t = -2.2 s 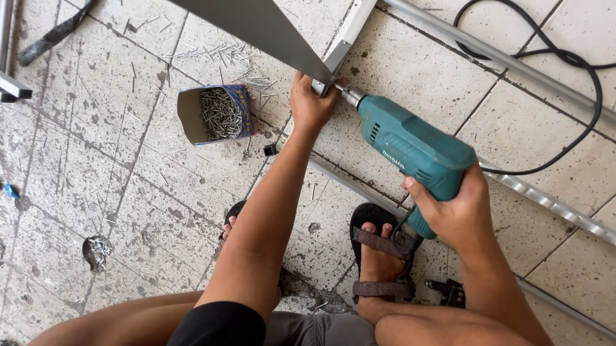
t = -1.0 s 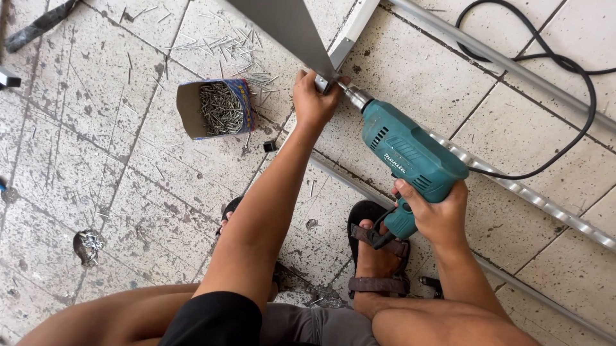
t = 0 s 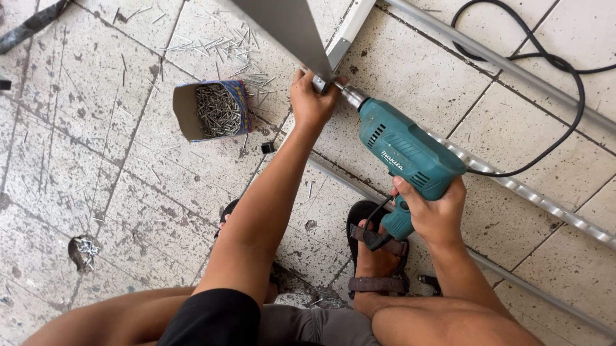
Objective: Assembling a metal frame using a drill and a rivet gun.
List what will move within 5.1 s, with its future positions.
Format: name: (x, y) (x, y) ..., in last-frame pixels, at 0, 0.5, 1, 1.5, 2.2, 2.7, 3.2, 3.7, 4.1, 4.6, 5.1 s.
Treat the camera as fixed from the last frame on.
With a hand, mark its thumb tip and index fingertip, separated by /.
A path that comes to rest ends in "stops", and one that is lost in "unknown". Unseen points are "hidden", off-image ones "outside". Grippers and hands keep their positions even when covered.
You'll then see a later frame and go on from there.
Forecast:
teal corded Makita drill: (411, 155) (411, 147) (404, 146) (423, 155) (413, 156) (410, 152) (413, 127) (402, 128) (412, 142) (412, 141) (408, 147)
left hand: (345, 78)/(329, 79) (342, 81)/(333, 81) (336, 81)/(331, 82) (340, 82)/(328, 81) (345, 79)/(334, 78) (346, 80)/(336, 75) (347, 80)/(331, 61) stops
right hand: (394, 175)/(410, 164) (393, 168)/(414, 162) (388, 165)/(415, 148) (404, 182)/(431, 156) (413, 189)/(433, 148) (411, 186)/(433, 144) (428, 163)/(439, 106) (420, 165)/(418, 104) (431, 182)/(435, 125) (426, 181)/(437, 128) (421, 186)/(433, 139)

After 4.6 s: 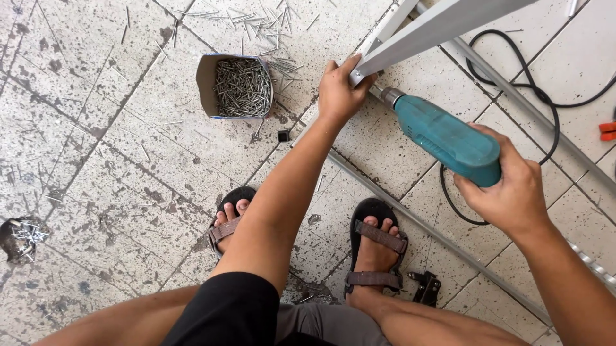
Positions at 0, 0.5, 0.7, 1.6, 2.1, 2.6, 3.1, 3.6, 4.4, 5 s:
teal corded Makita drill: (448, 139) (442, 145) (445, 142) (442, 147) (441, 135) (442, 122) (438, 120) (437, 121) (565, 55) (558, 57)
left hand: (375, 79)/(359, 55) (374, 80)/(360, 56) (373, 80)/(359, 56) (377, 78)/(362, 56) (374, 80)/(360, 55) (375, 81)/(362, 55) (374, 85)/(363, 57) (374, 83)/(363, 55) (377, 86)/(360, 76) (368, 82)/(354, 57)
right hand: (456, 177)/(474, 130) (448, 182)/(468, 139) (450, 178)/(471, 136) (448, 181)/(469, 143) (459, 173)/(460, 121) (467, 161)/(455, 99) (466, 160)/(451, 101) (462, 161)/(454, 103) (571, 65)/(560, 61) (458, 279)/(452, 275)

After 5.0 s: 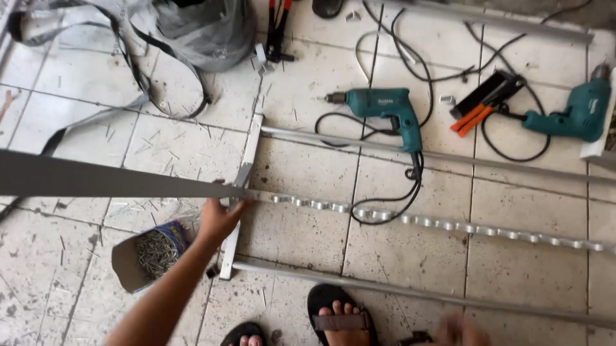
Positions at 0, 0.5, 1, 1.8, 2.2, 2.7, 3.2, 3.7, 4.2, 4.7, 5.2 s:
black rivet gun with yellow grips: (419, 339) (419, 339) outside (533, 140) (463, 185) (334, 268) (300, 273) (302, 271) (316, 272) (273, 238) (267, 236)
small silver rivet: hidden hidden hidden hidden hidden (284, 233) (264, 232) (271, 230) (256, 209) (242, 191) hidden
left hand: (251, 202)/(236, 188) (163, 246)/(161, 248) (168, 258)/(169, 257) (174, 267)/(166, 264) (290, 252)/(281, 261) (268, 225)/(265, 233) (253, 227)/(248, 236) (261, 220)/(258, 229) (275, 232)/(278, 246) (253, 200)/(233, 189) (254, 192)/(248, 191)
right hand: (440, 325)/(435, 322) (315, 319)/(323, 316) outside (532, 145)/(544, 138) unknown

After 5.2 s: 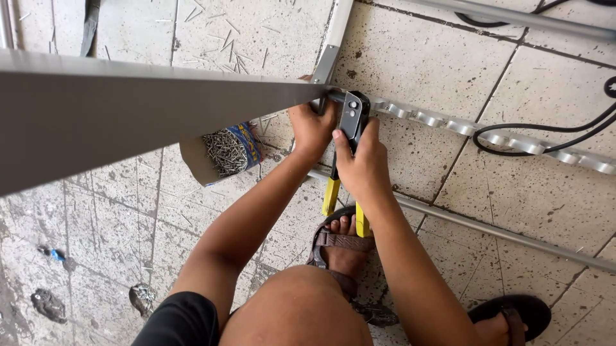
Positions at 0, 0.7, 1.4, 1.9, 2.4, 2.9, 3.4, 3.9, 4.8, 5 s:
black rivet gun with yellow grips: (348, 154) (347, 158) (340, 164) (338, 161) (339, 169) (347, 159) (342, 158) (315, 189) (333, 226) (335, 227)
left hand: (338, 94)/(330, 90) (351, 109)/(317, 96) (361, 112)/(325, 106) (360, 113)/(316, 106) (358, 110)/(299, 104) (358, 113)/(307, 95) (368, 114)/(320, 98) (311, 150)/(311, 151) (247, 162)/(234, 158) (236, 163)/(240, 164)
right hand: (342, 133)/(356, 127) (328, 151)/(356, 121) (298, 206)/(309, 204) (305, 201)/(311, 204) (311, 208)/(315, 199) (358, 222)/(345, 198) (303, 186)/(309, 189) (321, 265)/(329, 262) (323, 248)/(328, 237) (323, 247)/(327, 234)

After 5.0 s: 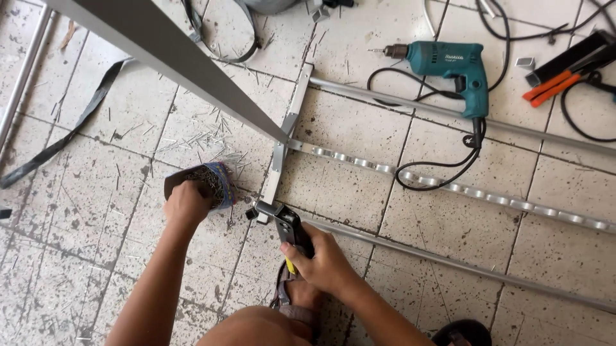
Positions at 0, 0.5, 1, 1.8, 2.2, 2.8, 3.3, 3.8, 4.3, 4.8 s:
black rivet gun with yellow grips: (293, 235) (307, 233) (313, 229) (320, 229) (322, 227) (353, 215) (336, 191) (335, 191) (315, 196) (304, 194)
small silver rivet: hidden hidden hidden (253, 198) (254, 200) (279, 168) (297, 147) hidden hidden hidden
left hand: (207, 199)/(210, 201) (211, 197)/(210, 202) (259, 207)/(256, 205) (249, 198)/(251, 201) (253, 204)/(252, 203) (289, 195)/(304, 188) (316, 168)/(276, 145) (310, 158)/(280, 138) (311, 148)/(277, 141) (306, 149)/(286, 150)
right hand: (282, 249)/(287, 246) (286, 241)/(290, 238) (285, 239)/(290, 235) (287, 241)/(295, 240) (290, 240)/(298, 239) (319, 234)/(331, 214) (315, 182)/(329, 178) (311, 179)/(323, 170) (295, 195)/(315, 171) (286, 223)/(292, 221)

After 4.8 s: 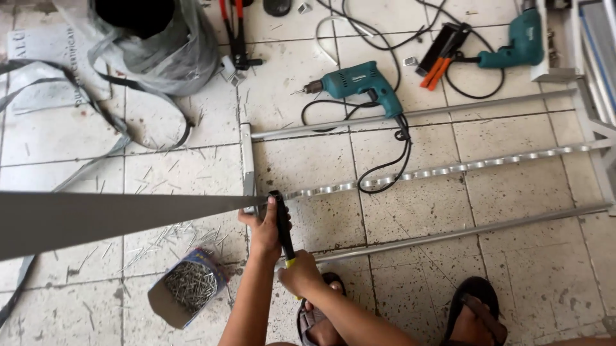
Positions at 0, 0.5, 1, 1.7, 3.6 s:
black rivet gun with yellow grips: (285, 235) (282, 230) (285, 235) (283, 232) outside
left hand: (273, 199)/(255, 207) (274, 199)/(250, 205) (272, 197)/(247, 204) (276, 200)/(249, 204) (249, 191)/(235, 199)
right hand: (283, 273)/(287, 268) (283, 279)/(285, 278) (279, 280)/(283, 277) (274, 275)/(280, 269) outside

